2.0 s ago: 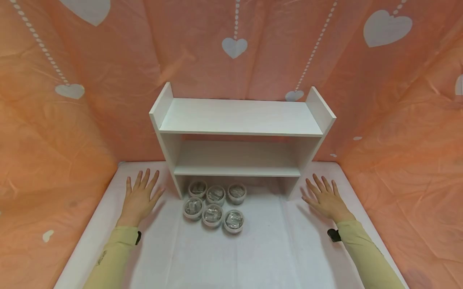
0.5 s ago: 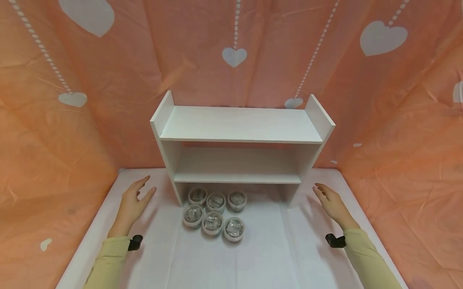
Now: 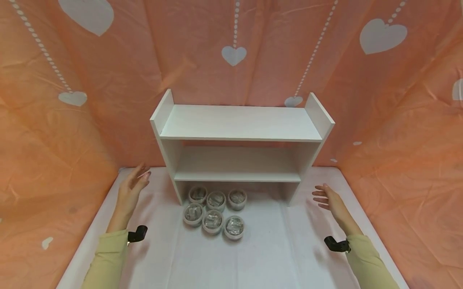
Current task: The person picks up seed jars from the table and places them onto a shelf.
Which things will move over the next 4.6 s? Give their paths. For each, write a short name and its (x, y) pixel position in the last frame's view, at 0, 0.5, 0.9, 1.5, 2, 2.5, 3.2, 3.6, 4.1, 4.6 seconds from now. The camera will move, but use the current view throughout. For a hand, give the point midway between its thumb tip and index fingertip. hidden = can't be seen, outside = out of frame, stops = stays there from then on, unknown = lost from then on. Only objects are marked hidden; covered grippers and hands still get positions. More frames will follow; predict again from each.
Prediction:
left hand: (143, 169) (139, 160) (145, 157) (156, 155) (160, 155) (162, 157) stops
right hand: (316, 185) (315, 189) (306, 195) (288, 196) (276, 197) (262, 202) (247, 208) (241, 213) (235, 222) (232, 224)

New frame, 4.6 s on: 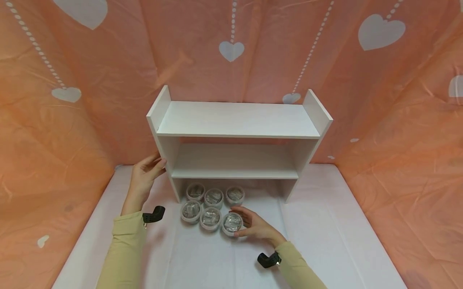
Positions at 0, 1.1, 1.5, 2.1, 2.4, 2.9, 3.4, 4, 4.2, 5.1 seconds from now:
clear plastic seed jar: (232, 224) (235, 222) (240, 216) (240, 197) (236, 191) (227, 181) (220, 164) (208, 137) (205, 128) (196, 112)
right hand: (230, 222) (233, 221) (237, 215) (238, 196) (233, 189) (224, 178) (217, 160) (206, 130) (203, 120) (194, 102)

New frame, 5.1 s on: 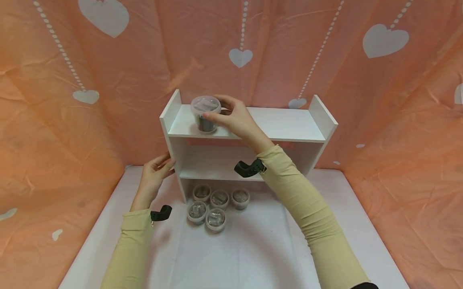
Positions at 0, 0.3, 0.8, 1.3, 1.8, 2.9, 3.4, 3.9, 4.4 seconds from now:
clear plastic seed jar: (206, 114) (206, 113) (203, 111) (198, 110) stops
right hand: (204, 105) (203, 105) (202, 102) (197, 100) (211, 96) (243, 101) (251, 111) (256, 125) (257, 134)

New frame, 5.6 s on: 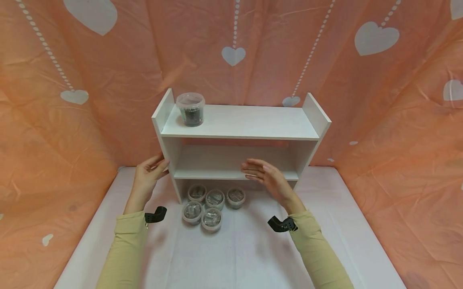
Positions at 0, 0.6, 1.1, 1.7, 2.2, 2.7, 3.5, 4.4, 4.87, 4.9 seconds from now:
right hand: (251, 163) (251, 172) (252, 181) (254, 186) (254, 187) (252, 188) (248, 189) (241, 194) stops

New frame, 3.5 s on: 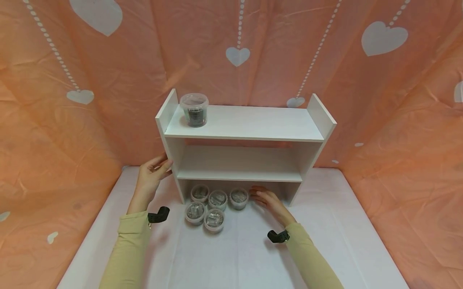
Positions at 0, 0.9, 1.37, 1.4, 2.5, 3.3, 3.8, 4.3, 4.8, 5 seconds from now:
right hand: (251, 190) (244, 195) (242, 198) (242, 198) (238, 198) (238, 198) (239, 200) (241, 203) stops

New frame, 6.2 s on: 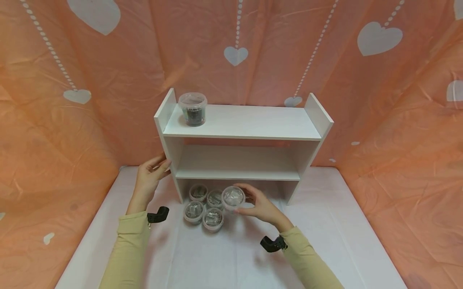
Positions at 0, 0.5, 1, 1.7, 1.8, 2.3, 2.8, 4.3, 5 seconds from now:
clear plastic seed jar: (233, 199) (232, 194) (236, 185) (238, 173) (239, 172) (239, 159) (240, 149) (240, 117) (239, 112)
right hand: (231, 199) (229, 194) (234, 183) (236, 170) (237, 169) (237, 156) (238, 145) (239, 109) (238, 105)

